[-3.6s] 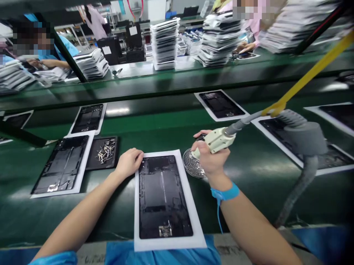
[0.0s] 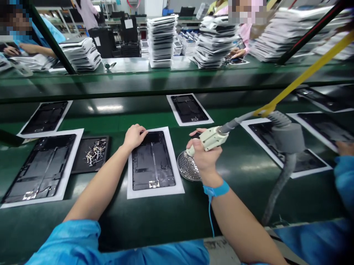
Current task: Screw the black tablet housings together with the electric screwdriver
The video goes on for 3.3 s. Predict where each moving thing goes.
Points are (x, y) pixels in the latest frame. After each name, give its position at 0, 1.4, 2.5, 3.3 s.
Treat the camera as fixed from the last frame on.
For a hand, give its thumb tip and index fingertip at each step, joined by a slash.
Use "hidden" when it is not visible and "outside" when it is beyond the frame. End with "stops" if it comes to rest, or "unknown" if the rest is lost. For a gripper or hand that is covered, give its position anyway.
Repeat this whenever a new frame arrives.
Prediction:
white electric screwdriver: (211, 139) (207, 151) stops
left hand: (147, 131)/(146, 134) (175, 171)/(171, 174) stops
right hand: (191, 139)/(196, 133) (188, 151)/(189, 143) (186, 153)/(187, 144) (186, 153)/(187, 145)

